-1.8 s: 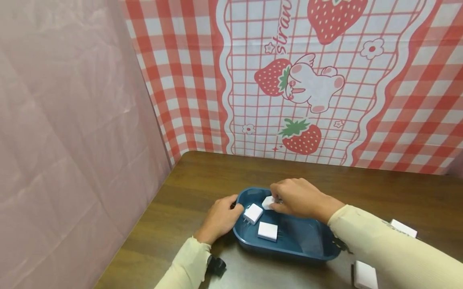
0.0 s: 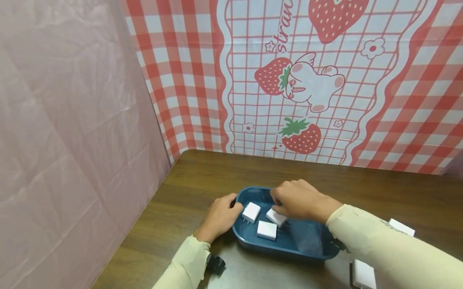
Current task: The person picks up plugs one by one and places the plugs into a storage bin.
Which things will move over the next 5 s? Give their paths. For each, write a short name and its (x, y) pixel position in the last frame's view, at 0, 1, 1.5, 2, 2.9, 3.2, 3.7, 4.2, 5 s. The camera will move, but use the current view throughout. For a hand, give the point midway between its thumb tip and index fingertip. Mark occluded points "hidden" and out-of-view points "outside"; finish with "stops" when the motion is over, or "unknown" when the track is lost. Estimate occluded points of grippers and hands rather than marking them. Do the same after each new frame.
right hand: (278, 207) (302, 203) (314, 202) (327, 204) (348, 229) (354, 235) (356, 245) stops

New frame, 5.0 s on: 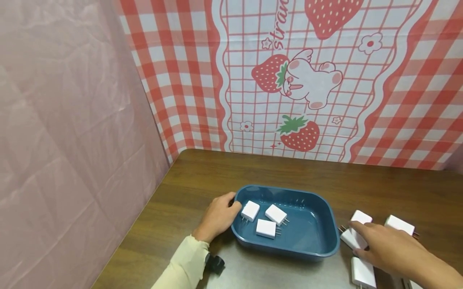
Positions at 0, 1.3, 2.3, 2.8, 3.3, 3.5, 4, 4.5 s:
white charger plug: (354, 238) (358, 232) (347, 214) (334, 207) (321, 206) (317, 206) (310, 204) (308, 204)
right hand: (353, 242) (358, 232) (347, 211) (334, 205) (320, 205) (316, 205) (311, 203) (308, 205)

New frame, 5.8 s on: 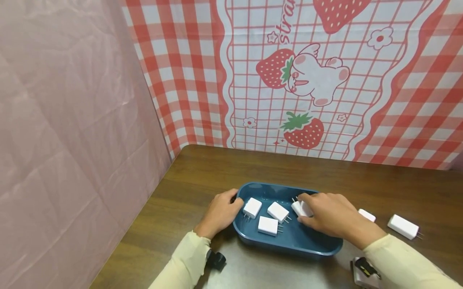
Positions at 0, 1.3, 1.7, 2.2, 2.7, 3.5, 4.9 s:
right hand: (301, 211) (311, 201) (323, 203) (336, 214) (346, 236) (341, 268) unknown

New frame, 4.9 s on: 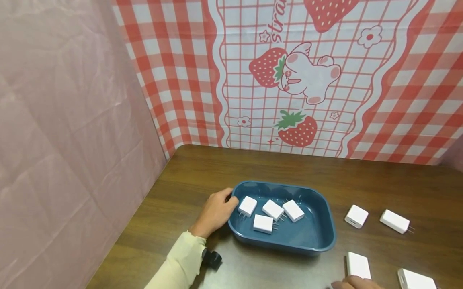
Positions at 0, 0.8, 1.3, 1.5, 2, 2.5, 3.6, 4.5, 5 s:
white charger plug: hidden hidden hidden hidden (347, 280) (345, 264) (326, 233) (306, 219) (295, 217)

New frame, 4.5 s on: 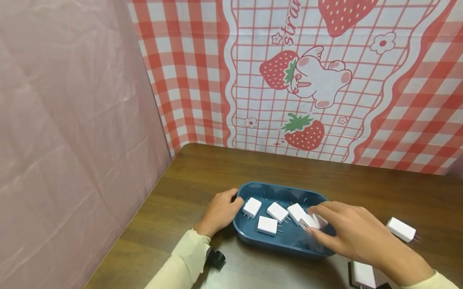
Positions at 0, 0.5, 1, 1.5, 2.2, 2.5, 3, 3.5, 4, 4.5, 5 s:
white charger plug: (313, 222) (302, 220) (288, 221) (273, 222) (263, 226) (259, 225) (256, 228) stops
right hand: (310, 223) (299, 222) (286, 222) (271, 221) (261, 226) (257, 225) (253, 224) (266, 223) (283, 224) (300, 225) (317, 229)

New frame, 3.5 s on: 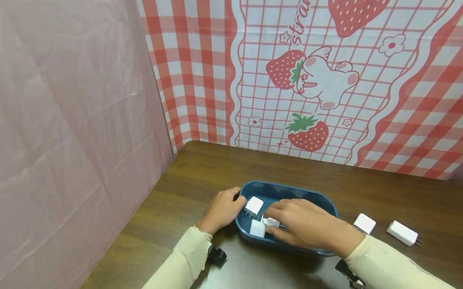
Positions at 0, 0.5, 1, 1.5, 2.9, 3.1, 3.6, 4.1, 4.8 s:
right hand: (269, 222) (286, 224) (304, 226) (320, 230) (360, 267) (361, 271) (361, 278) (359, 278) (360, 271)

